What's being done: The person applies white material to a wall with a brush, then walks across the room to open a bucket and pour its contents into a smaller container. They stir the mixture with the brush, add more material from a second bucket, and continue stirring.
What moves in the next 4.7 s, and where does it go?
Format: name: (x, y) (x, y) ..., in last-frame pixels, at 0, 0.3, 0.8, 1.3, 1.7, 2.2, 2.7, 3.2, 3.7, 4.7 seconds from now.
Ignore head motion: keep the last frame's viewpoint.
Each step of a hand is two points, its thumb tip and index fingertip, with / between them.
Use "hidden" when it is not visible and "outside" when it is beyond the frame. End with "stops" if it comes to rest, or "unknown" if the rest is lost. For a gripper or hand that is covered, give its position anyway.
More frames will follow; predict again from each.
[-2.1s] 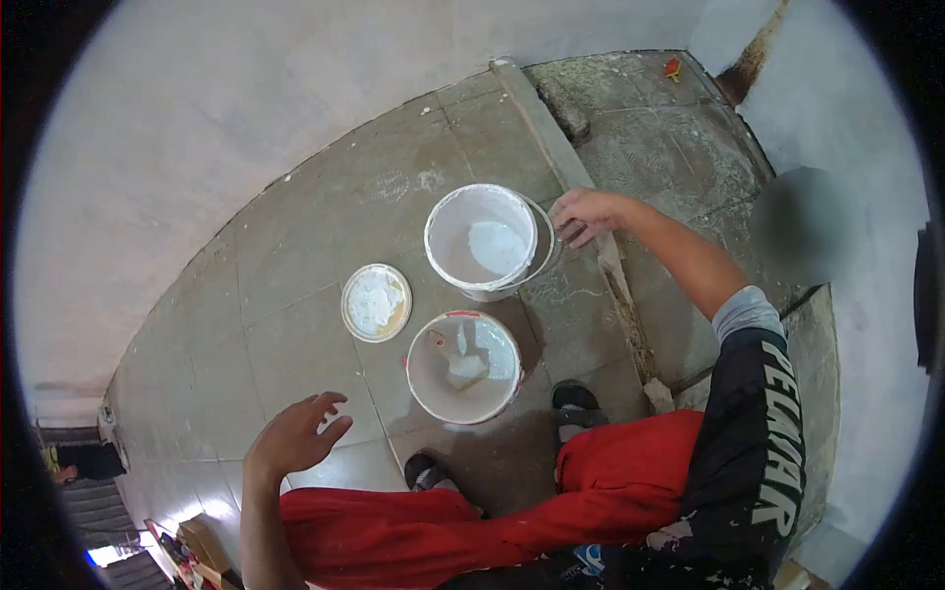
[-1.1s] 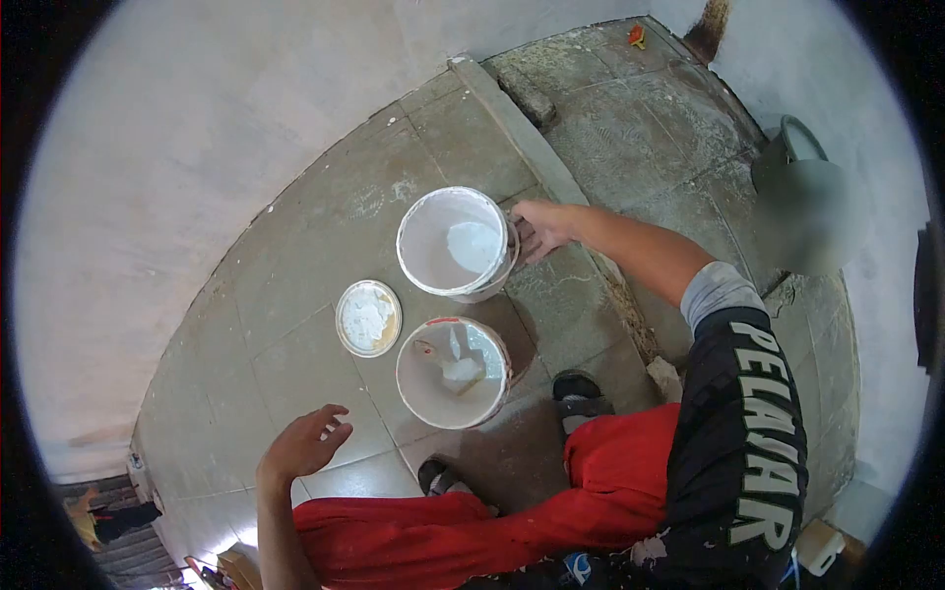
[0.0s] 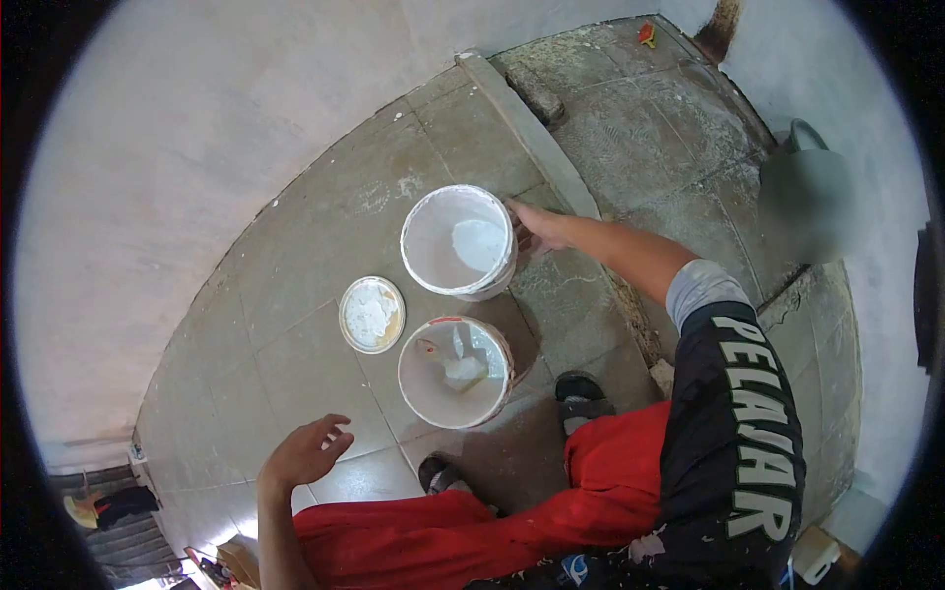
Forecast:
left hand: (348, 433)/(344, 418) (344, 447)/(339, 433) (343, 443)/(336, 431) (341, 442)/(336, 430) (345, 438)/(339, 426) (347, 436)/(340, 425) (342, 438)/(334, 426) (338, 433)/(333, 419) (353, 355)/(361, 348) (367, 256)/(421, 267)
right hand: (505, 200)/(504, 226) (506, 187)/(508, 219) (505, 188)/(508, 209) (503, 188)/(505, 221) (501, 187)/(502, 215) (501, 183)/(499, 214) (496, 186)/(497, 207) (498, 199)/(497, 202) (504, 184)/(498, 195) (479, 200)/(471, 205)

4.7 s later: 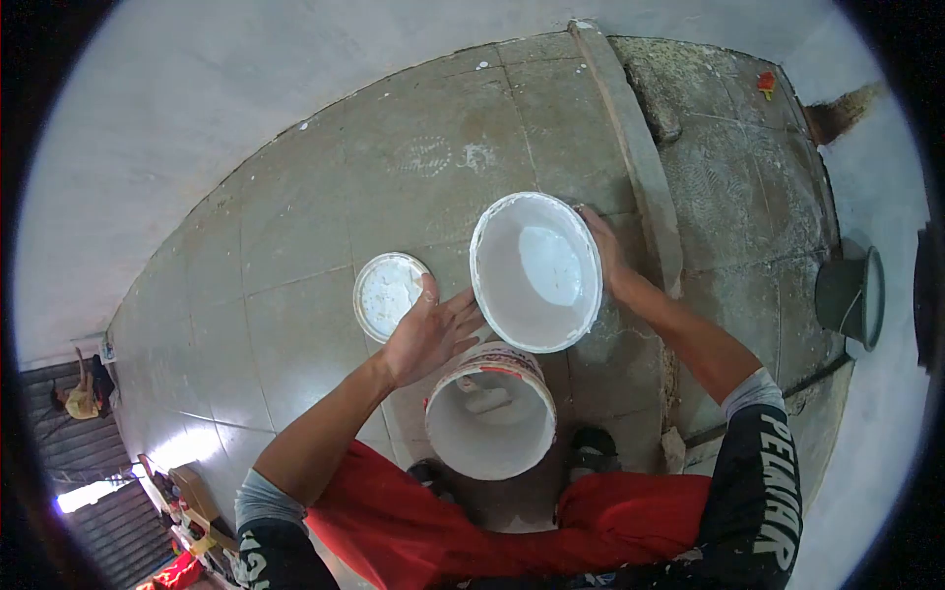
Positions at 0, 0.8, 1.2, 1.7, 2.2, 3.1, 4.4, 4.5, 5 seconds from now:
white paint bucket with blue label: (537, 271) (527, 274) (629, 251) (722, 425) (675, 461) (663, 468) (551, 513) (547, 512) (538, 509)
left hand: (425, 268)/(483, 287) (467, 317)/(463, 274) (546, 340)/(499, 217) (673, 466)/(691, 446) (659, 479)/(669, 449) (655, 477)/(655, 445) unknown
right hand: (574, 221)/(560, 221) (568, 223)/(543, 222) (663, 194)/(633, 178) (756, 479)/(770, 423) (660, 541)/(696, 477) (605, 520)/(656, 501) (516, 502)/(585, 516) (510, 500)/(578, 515) (494, 492)/(567, 515)

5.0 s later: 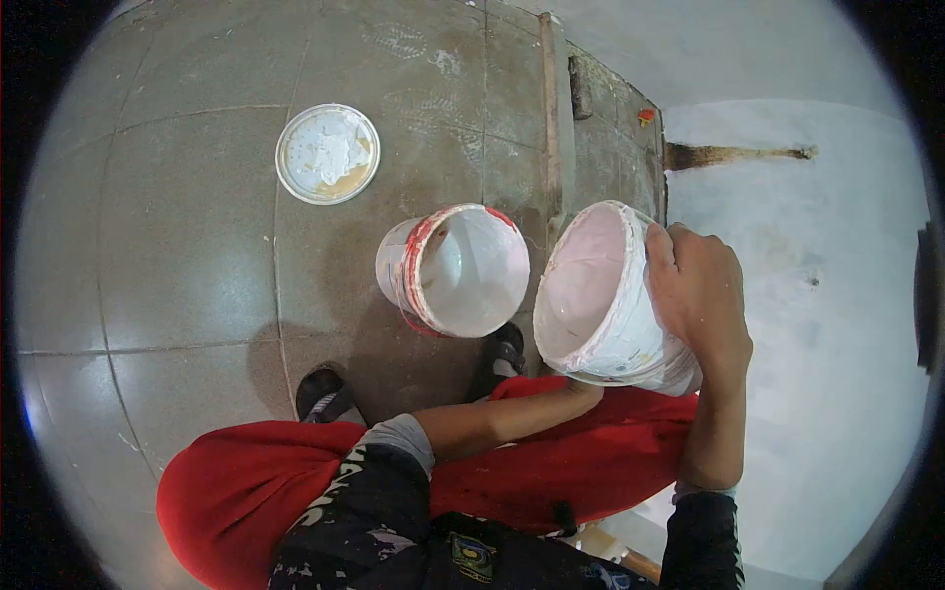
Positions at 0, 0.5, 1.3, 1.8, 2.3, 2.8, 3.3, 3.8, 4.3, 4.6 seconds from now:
white paint bucket with blue label: (611, 299) (614, 304) (626, 310) (627, 308) (633, 293) (642, 287) (651, 284) (631, 277) (599, 272) (598, 268)
right hand: (659, 229)/(673, 260) (660, 236)/(673, 265) (674, 242)/(682, 271) (683, 240)/(687, 266) (702, 261)/(696, 231) (694, 266)/(695, 239) (716, 247)/(698, 233) (700, 241)/(678, 237) (635, 205)/(617, 207) (627, 201)/(609, 203)

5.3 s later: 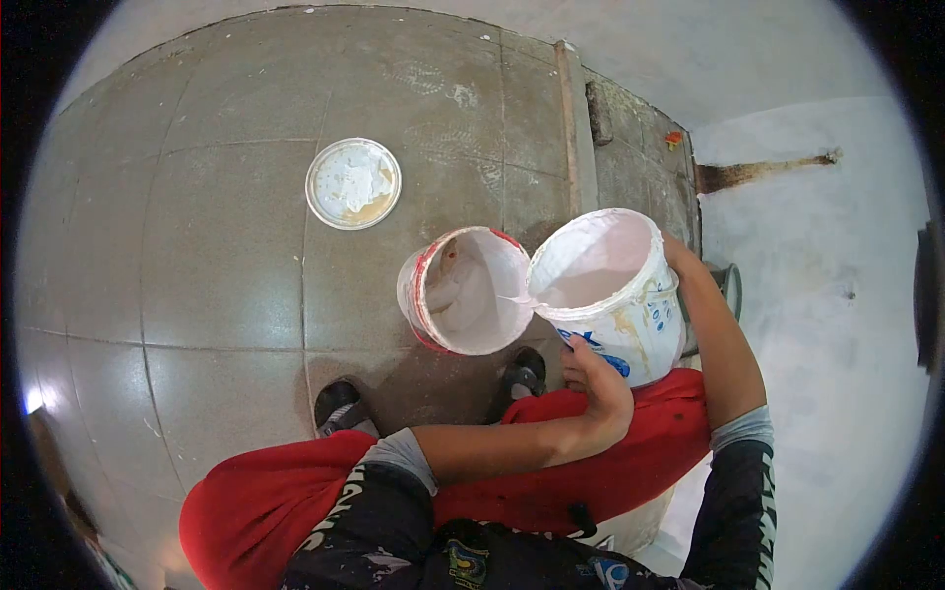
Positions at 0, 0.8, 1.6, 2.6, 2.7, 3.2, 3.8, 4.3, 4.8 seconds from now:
left hand: (570, 337)/(584, 338) (588, 328)/(598, 340) (593, 332)/(600, 337) (590, 320)/(608, 322) (589, 316)/(610, 317) (590, 315)/(615, 311) (592, 313)/(614, 315) (603, 315)/(615, 318) (619, 350)/(594, 361)

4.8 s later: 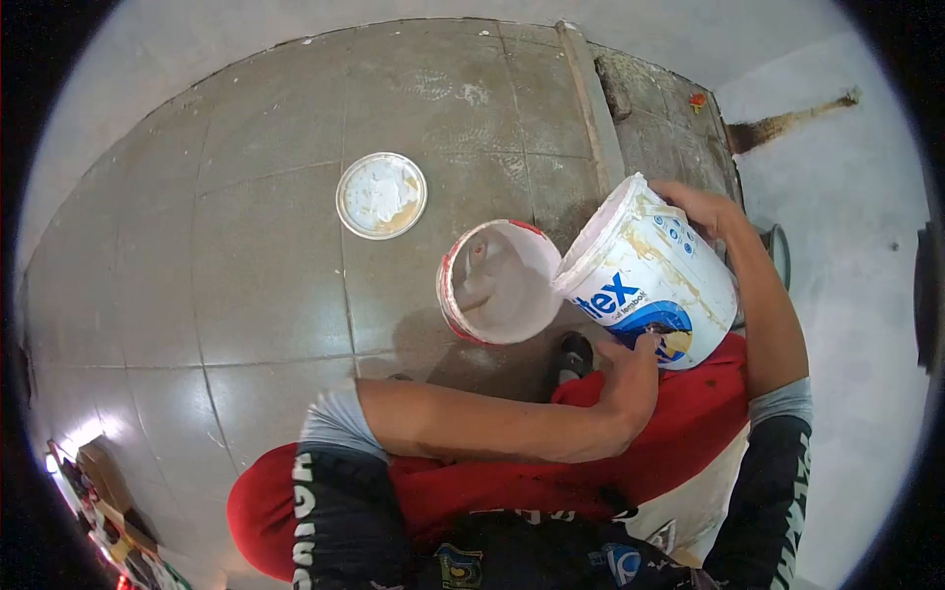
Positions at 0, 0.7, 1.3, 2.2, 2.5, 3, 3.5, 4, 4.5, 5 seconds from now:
paint-covered brush: (477, 276) (477, 276) (488, 283) (484, 279) (507, 268) (543, 260) (549, 268) (543, 276) (505, 274) (526, 260)
left hand: (645, 326)/(626, 340) (657, 371)/(639, 352) (491, 269)/(496, 260) (462, 275)/(458, 259) (489, 260)/(464, 253) (531, 247)/(501, 242) (548, 255)/(517, 252) (540, 266)/(521, 255) (505, 264)/(483, 254) (519, 248)/(493, 239)

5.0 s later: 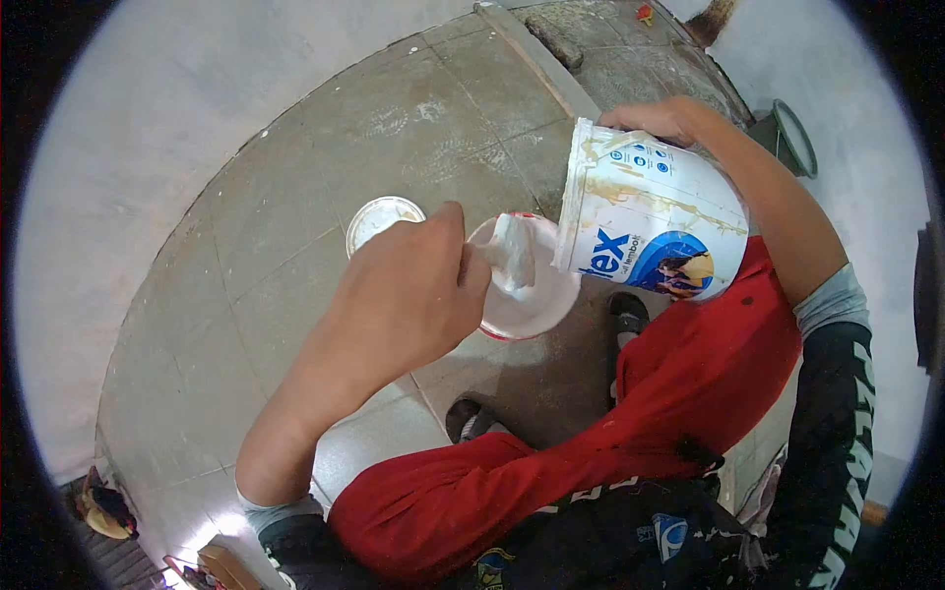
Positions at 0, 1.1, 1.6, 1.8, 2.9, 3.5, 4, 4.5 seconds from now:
white paint bucket with blue label: (651, 211) (651, 210) (651, 210) (651, 211) (677, 219) (614, 143) (550, 148) (550, 148)
paint-covered brush: (501, 254) (498, 263) (495, 272) (488, 276) stops
left hand: (466, 252)/(444, 253) (480, 269)/(458, 269) (478, 274)/(457, 275) (473, 273)/(447, 277) (702, 306)/(633, 260) (614, 193)/(576, 122) (467, 185)/(443, 181) (421, 382)/(408, 387)
right hand: (595, 126)/(598, 153) (591, 124)/(595, 153) (595, 125)/(597, 150) (594, 123)/(597, 150) (708, 150)/(682, 161) (668, 135)/(649, 126) (624, 122)/(614, 120) (484, 72)/(489, 64)

